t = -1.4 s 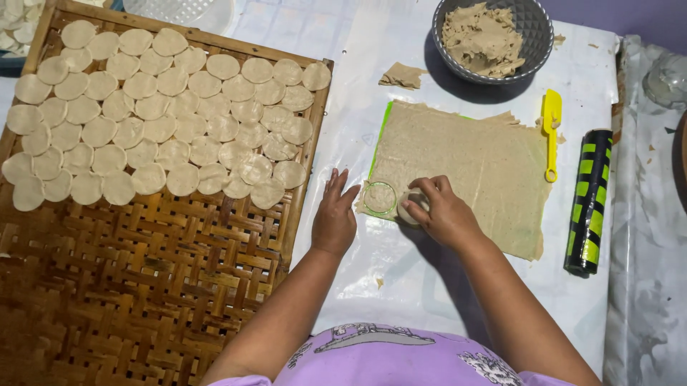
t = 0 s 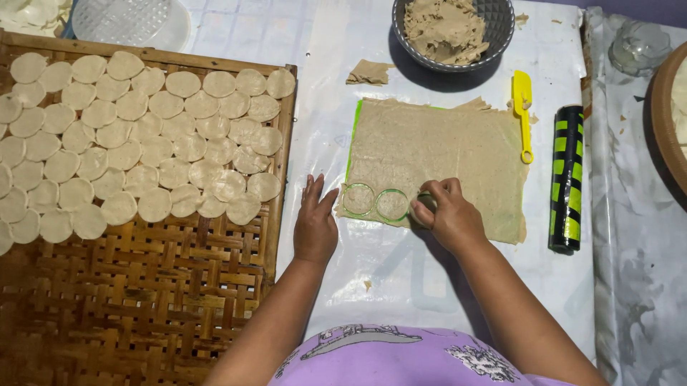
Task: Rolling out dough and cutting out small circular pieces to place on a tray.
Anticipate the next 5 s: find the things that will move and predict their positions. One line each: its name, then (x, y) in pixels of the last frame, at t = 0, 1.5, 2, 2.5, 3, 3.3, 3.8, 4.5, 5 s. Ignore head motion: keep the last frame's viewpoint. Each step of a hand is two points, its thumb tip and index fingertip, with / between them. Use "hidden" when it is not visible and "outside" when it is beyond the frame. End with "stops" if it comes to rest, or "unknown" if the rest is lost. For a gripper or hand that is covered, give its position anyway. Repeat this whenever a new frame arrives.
translucent round dough cutter: (424, 208) (482, 208) (499, 221) (500, 216) (360, 166) (359, 170) (373, 157) (396, 175) (434, 171)
right hand: (414, 204)/(424, 194) (486, 196)/(489, 186) (492, 211)/(503, 205) (498, 200)/(509, 199) (353, 161)/(358, 148) (346, 163)/(361, 155) (367, 145)/(374, 136) (385, 173)/(395, 164) (431, 163)/(435, 151)

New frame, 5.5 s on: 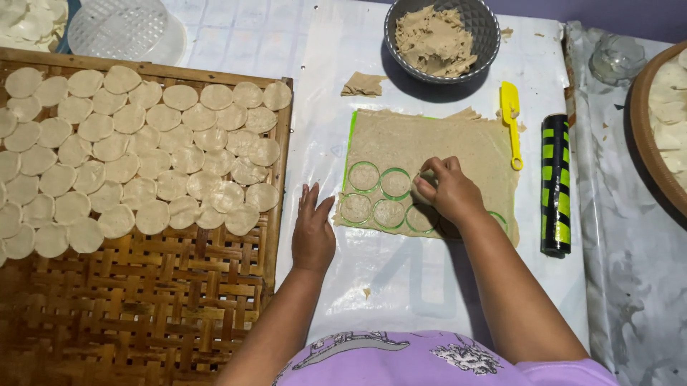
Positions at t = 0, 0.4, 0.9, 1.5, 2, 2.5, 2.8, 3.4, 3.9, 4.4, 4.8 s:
translucent round dough cutter: (425, 187) (456, 177) (461, 189) (506, 189) (494, 195) (438, 166) (371, 150) (365, 150) (399, 154) (397, 157) (431, 155)
right hand: (416, 180)/(425, 173) (454, 166)/(459, 156) (454, 182)/(464, 176) (505, 176)/(512, 170) (491, 186)/(499, 183) (433, 159)/(442, 146) (364, 145)/(369, 133) (353, 143)/(364, 136) (390, 146)/(397, 138) (386, 148)/(396, 143) (424, 146)/(431, 139)

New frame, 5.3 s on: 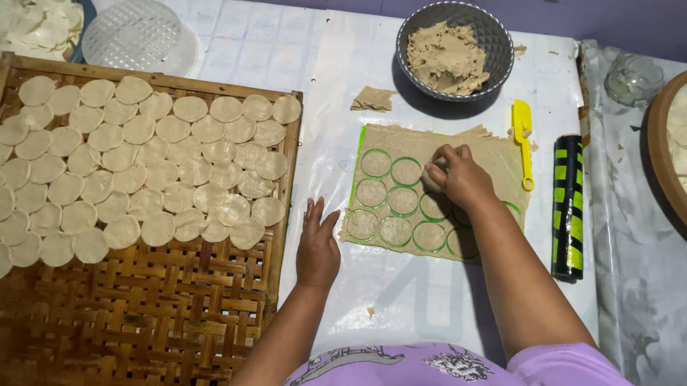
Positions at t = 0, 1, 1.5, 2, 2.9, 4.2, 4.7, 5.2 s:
translucent round dough cutter: (436, 175) (466, 177) (504, 183) (499, 183) (504, 187) (510, 155) (497, 149) (479, 155)
yellow plastic spatula: (524, 136) (524, 136) (524, 136) (524, 136) (561, 124) stops
right hand: (428, 165)/(438, 161) (462, 167)/(473, 165) (507, 168)/(514, 167) (498, 171)/(508, 172) (563, 137)/(569, 139) (502, 148)/(516, 138) (487, 142)/(501, 132) (470, 151)/(482, 141)

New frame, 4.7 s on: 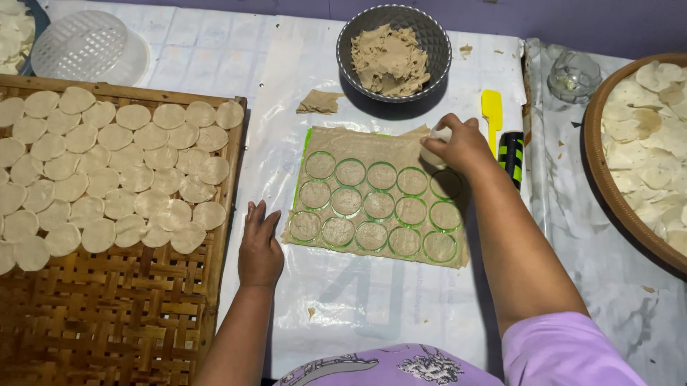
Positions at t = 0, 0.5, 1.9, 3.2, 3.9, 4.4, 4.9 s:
translucent round dough cutter: (436, 149) (422, 155) (392, 148) (344, 143) (332, 141) (283, 112) (292, 125)
right hand: (424, 142)/(439, 132) (411, 151)/(425, 142) (380, 145)/(395, 135) (329, 137)/(345, 125) (319, 139)/(335, 127) (272, 117)/(280, 95) (388, 178)/(390, 175)

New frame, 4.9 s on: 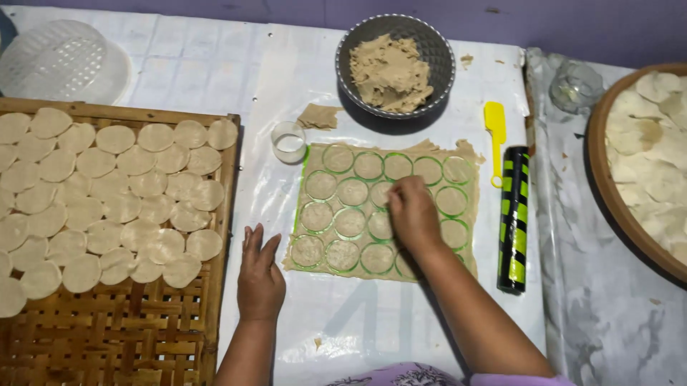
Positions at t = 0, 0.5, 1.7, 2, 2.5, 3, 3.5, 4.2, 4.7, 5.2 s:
yellow plastic spatula: (496, 135) (495, 128) (495, 306) (495, 310) (491, 302) (478, 291) (485, 286) (498, 244) (497, 201) (471, 157)
right hand: (392, 196)/(395, 193) (493, 153)/(504, 145) (508, 341)/(495, 308) (511, 345)/(494, 312) (500, 334)/(493, 301) (491, 326)/(479, 291) (501, 321)/(484, 287) (510, 279)/(496, 247) (507, 226)/(497, 203) (486, 171)/(473, 160)

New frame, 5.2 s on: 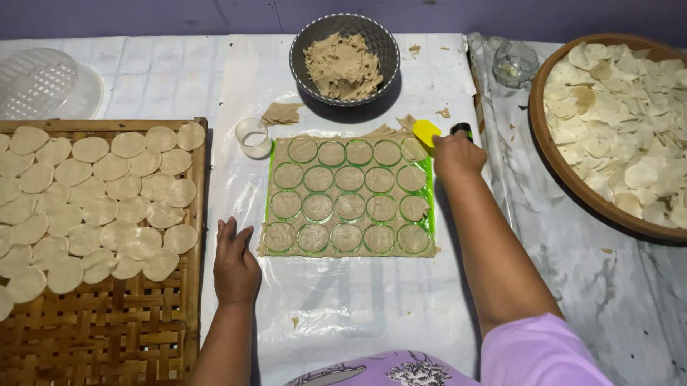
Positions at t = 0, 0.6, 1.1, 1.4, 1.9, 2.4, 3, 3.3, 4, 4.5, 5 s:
yellow plastic spatula: (430, 135) (422, 130) (398, 137) (388, 137) (430, 128) (424, 145) (452, 184) (462, 253) (453, 247) (455, 268) (441, 239)
clump of dough trimmings: (406, 124) (399, 127) (388, 125) (372, 129) (387, 127) (385, 129) (336, 137) stops
right hand: (446, 148)/(434, 139) (446, 147)/(428, 140) (418, 151)/(411, 147) (408, 142)/(397, 143) (448, 153)/(449, 151) (427, 174)/(436, 159) (463, 206)/(466, 209) (471, 277)/(475, 283) (465, 267)/(468, 272) (467, 292)/(467, 298) (455, 270)/(453, 262)

